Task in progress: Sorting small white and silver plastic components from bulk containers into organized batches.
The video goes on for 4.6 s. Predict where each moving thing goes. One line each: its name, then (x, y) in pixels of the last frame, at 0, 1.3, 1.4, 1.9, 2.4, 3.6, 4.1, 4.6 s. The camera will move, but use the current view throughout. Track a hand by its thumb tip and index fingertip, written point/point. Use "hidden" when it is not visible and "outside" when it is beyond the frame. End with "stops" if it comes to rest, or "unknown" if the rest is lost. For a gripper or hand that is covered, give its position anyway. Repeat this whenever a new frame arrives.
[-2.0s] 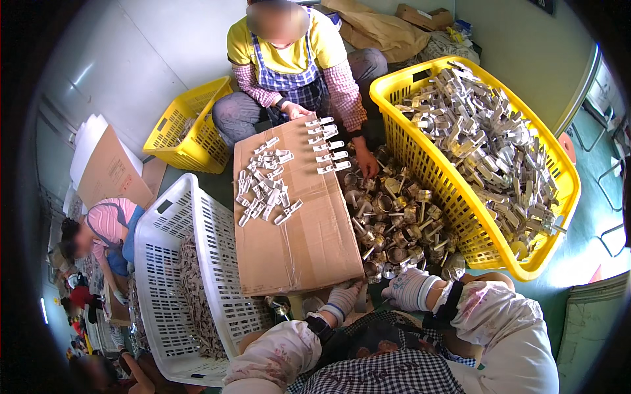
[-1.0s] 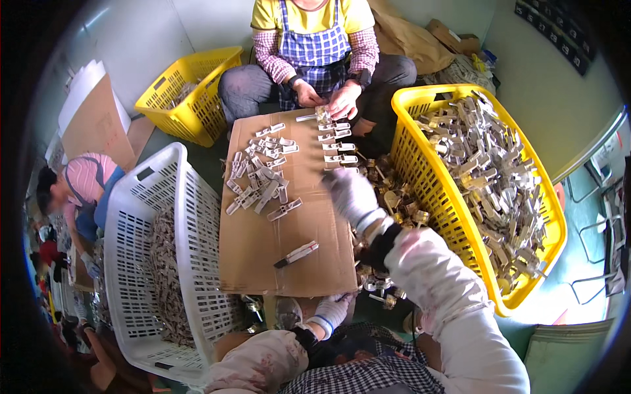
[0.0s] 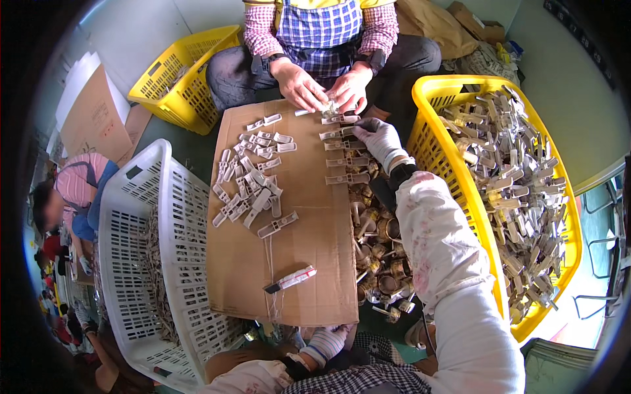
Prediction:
left hand: (349, 322)/(347, 319) (346, 325)/(343, 323) (346, 324)/(342, 322) (347, 322)/(344, 318) (349, 320)/(345, 317) (346, 321)/(345, 316) (349, 315)/(347, 310) (353, 297)/(351, 291)
right hand: (351, 130)/(354, 127) (350, 131)/(354, 133) (348, 129)/(352, 131) (352, 129)/(359, 132) (355, 121)/(364, 131) (350, 125)/(356, 126) (374, 187)/(373, 175) (351, 339)/(347, 322)

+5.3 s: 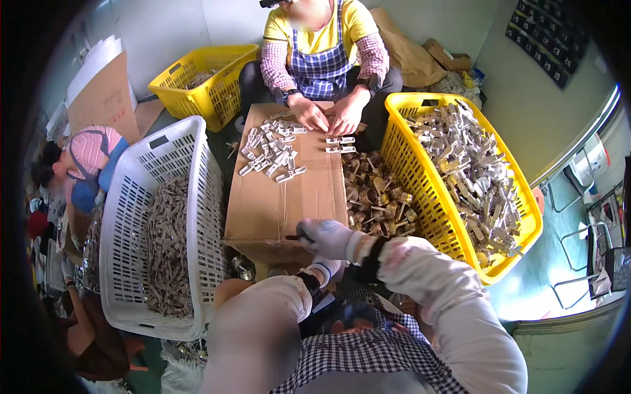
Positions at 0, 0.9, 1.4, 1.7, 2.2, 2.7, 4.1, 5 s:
utility knife with white and red handle: (299, 237) (373, 262) (371, 263) (372, 265) (373, 265) (372, 266) (375, 269) (389, 273)
left hand: (340, 249)/(341, 244) (335, 251)/(336, 251) (334, 252)/(336, 252) (334, 253)/(335, 253) (330, 252)/(332, 252) (333, 251)/(335, 250) (331, 252)/(332, 252) (337, 291)/(352, 263)
right hand: (300, 241)/(299, 232) (378, 270)/(378, 265) (378, 274)/(380, 271) (377, 280)/(380, 276) (377, 282)/(379, 278) (376, 284)/(378, 277) (383, 284)/(379, 280) (392, 279)/(389, 271)

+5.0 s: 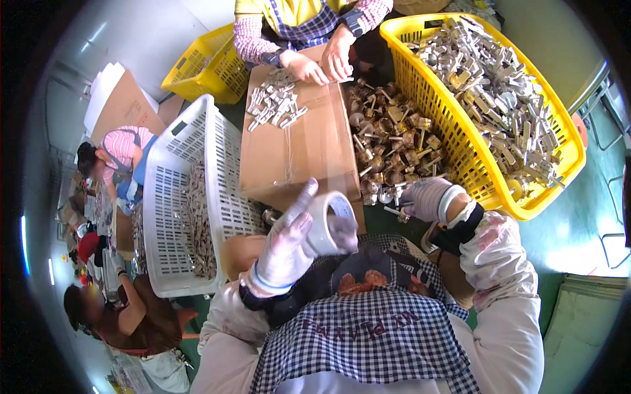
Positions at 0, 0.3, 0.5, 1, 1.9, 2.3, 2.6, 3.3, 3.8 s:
utility knife with white and red handle: (402, 205) (400, 194) (397, 194) (356, 198) hidden hidden hidden hidden hidden
roll of clear packing tape: (332, 224) (337, 253) (345, 252) (351, 243) (352, 234) (347, 228) (293, 172) (310, 148) (319, 143)
left hand: (296, 216)/(323, 187) (323, 222)/(341, 233) (340, 229)/(351, 236) (351, 228)/(354, 223) (351, 213)/(357, 218) (344, 230)/(350, 219) (283, 145)/(293, 149) (297, 126)/(307, 125) (308, 122)/(321, 124)
right hand: (405, 211)/(403, 203) (402, 201)/(400, 191) (397, 201)/(396, 194) (361, 201)/(362, 196) (356, 200)/(359, 195) (355, 194)/(357, 191) (361, 199)/(359, 193) (369, 227)/(375, 220) (377, 224)/(379, 221)

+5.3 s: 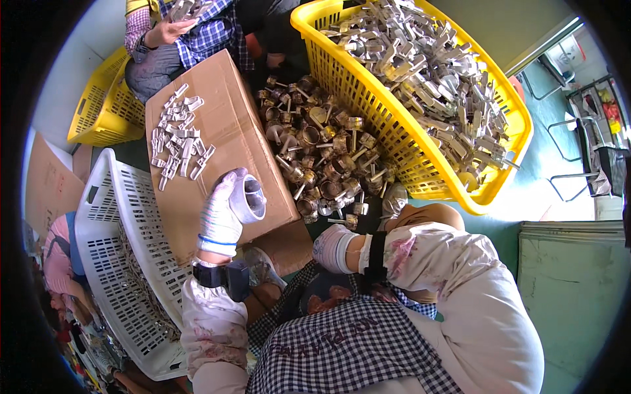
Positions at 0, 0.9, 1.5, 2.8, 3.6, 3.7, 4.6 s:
roll of clear packing tape: (247, 199) (252, 197) (251, 183) (227, 123) (306, 261) (306, 253) hidden
left hand: (223, 174)/(238, 170) (232, 174)/(247, 171) (232, 167)/(244, 163) (200, 97)/(210, 108) (307, 252)/(306, 246) (311, 242)/(311, 236) (298, 218)/(296, 216)
right hand: (330, 261)/(330, 258) (330, 261)/(329, 251) (328, 258)/(330, 244) (331, 249)/(334, 236) (346, 245)/(347, 237) (348, 244)/(349, 236) (338, 246)/(336, 233)

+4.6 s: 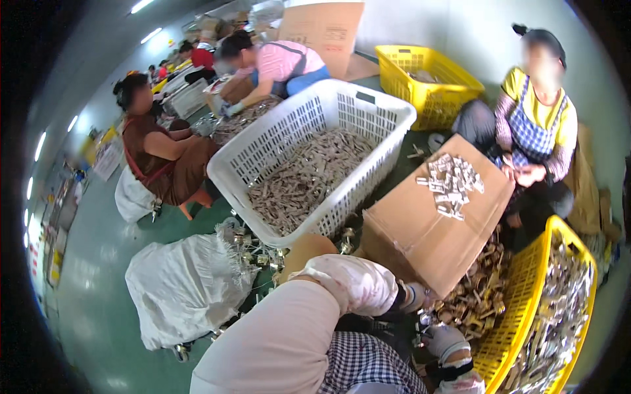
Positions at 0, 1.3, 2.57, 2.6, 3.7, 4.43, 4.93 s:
left hand: (418, 302)/(416, 300) (422, 311)/(427, 309) (423, 311)/(430, 305) (421, 310)/(428, 304) (424, 310)/(431, 303) (422, 312)/(428, 308) (419, 317)/(425, 310)

